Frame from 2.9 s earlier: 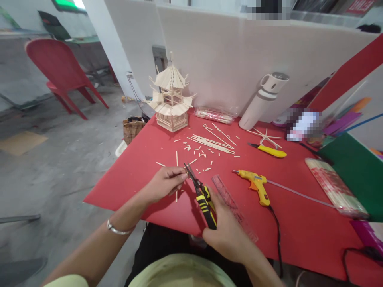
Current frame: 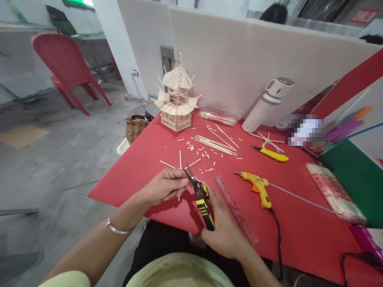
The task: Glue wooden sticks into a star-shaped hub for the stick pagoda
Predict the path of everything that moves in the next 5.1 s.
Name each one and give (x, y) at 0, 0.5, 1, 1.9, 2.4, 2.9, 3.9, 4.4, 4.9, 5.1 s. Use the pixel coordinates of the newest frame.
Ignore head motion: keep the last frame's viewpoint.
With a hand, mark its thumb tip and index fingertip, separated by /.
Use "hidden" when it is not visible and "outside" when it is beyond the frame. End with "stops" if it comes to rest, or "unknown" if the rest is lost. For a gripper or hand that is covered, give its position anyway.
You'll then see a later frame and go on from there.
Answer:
black and yellow wire-stripper pliers: (202, 200) (203, 202) (205, 203) (204, 207) (205, 210) (211, 198) (229, 206) (249, 176) (261, 158) (260, 159)
short wooden stick piece: (189, 179) (191, 183) (193, 178) (190, 174) (191, 175) (198, 165) hidden hidden hidden hidden
left hand: (191, 181)/(182, 190) (191, 185)/(190, 193) (196, 178)/(191, 186) (194, 175)/(191, 183) (194, 175)/(189, 184) (198, 168)/(195, 173) (198, 154)/(197, 156) (185, 150)/(183, 153) (184, 152)/(184, 156) (182, 153)/(183, 156)
right hand: (207, 231)/(205, 186) (209, 233)/(203, 188) (211, 243)/(200, 195) (213, 250)/(199, 219) (210, 255)/(202, 227) (224, 229)/(205, 209) (251, 243)/(230, 219) unknown

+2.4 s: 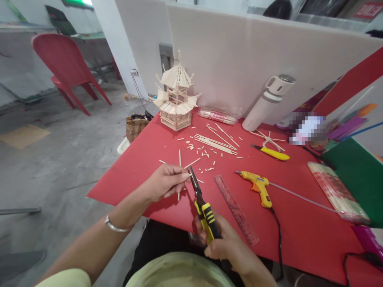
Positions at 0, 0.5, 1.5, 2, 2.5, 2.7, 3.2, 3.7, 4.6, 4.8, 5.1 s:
black and yellow wire-stripper pliers: (204, 210) (210, 197) (228, 205) (248, 175) (261, 157) stops
short wooden stick piece: (190, 175) (197, 164) hidden hidden hidden hidden hidden hidden hidden hidden hidden
left hand: (192, 175)/(187, 183) (197, 167)/(194, 172) (197, 153)/(196, 155) (184, 149)/(182, 153) (183, 151)/(183, 155) (181, 153)/(182, 156) (175, 152)/(178, 154) (173, 160)/(177, 163) (172, 164)/(177, 167) stops
right hand: (209, 255)/(201, 226) (222, 229)/(204, 209) (249, 243)/(228, 218) unknown

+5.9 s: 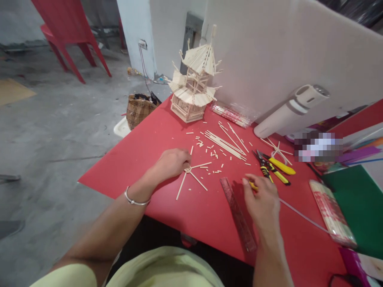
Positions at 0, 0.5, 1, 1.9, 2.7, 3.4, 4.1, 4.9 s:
yellow hot glue gun: (255, 187) (263, 192) (270, 190) (212, 164) stops
left hand: (187, 163)/(187, 169) (188, 154)/(191, 156) (189, 158)/(190, 159) (180, 158)/(185, 161) (181, 159)/(184, 162) (181, 159)/(185, 162) (182, 162)/(187, 165) (182, 162)/(186, 165)
right hand: (248, 181)/(247, 177) (257, 193)/(266, 200) (262, 197)/(267, 199) (211, 173)/(221, 171) (206, 177)/(218, 175) (210, 176)/(219, 177) stops

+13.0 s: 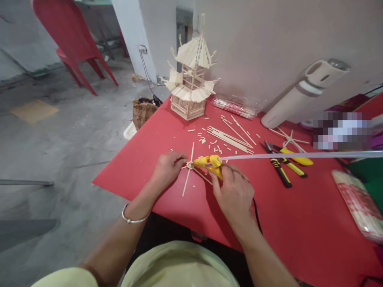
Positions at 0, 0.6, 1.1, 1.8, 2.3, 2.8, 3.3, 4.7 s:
left hand: (183, 160)/(187, 162) (186, 162)/(189, 166) (188, 161)/(189, 164) (190, 161)/(190, 162) (188, 162)/(190, 163) (188, 162)/(189, 163) (186, 161)/(190, 161) (189, 170)/(193, 164)

